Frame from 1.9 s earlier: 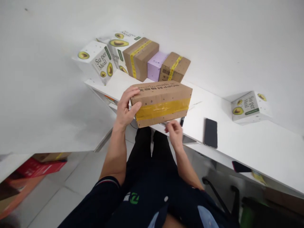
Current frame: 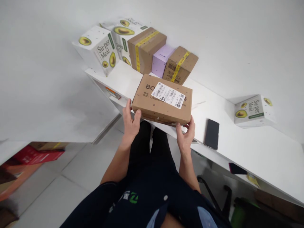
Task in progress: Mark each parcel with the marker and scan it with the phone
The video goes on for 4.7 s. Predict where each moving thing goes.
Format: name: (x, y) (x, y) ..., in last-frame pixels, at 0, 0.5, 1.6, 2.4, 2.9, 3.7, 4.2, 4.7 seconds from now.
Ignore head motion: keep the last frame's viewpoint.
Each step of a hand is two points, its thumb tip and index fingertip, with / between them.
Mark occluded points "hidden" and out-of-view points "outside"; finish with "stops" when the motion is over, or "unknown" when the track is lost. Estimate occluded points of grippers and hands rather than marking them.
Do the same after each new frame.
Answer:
brown cardboard parcel with shipping label: (162, 101) (163, 99) (167, 100) (166, 100) (168, 99) (173, 99) (175, 97) (175, 98)
black marker: hidden hidden hidden hidden hidden (200, 98) (191, 96) (199, 99)
left hand: (139, 110)/(130, 99) (140, 110)/(140, 103) (156, 114)/(150, 99) (153, 112)/(147, 100) (155, 110)/(149, 97) (162, 113)/(158, 96) stops
right hand: (178, 124)/(189, 114) (175, 125)/(181, 116) (180, 122)/(192, 107) (185, 117)/(189, 109) (184, 120)/(183, 118) (201, 96)/(194, 91) (179, 92)/(178, 93) (191, 92)/(187, 92)

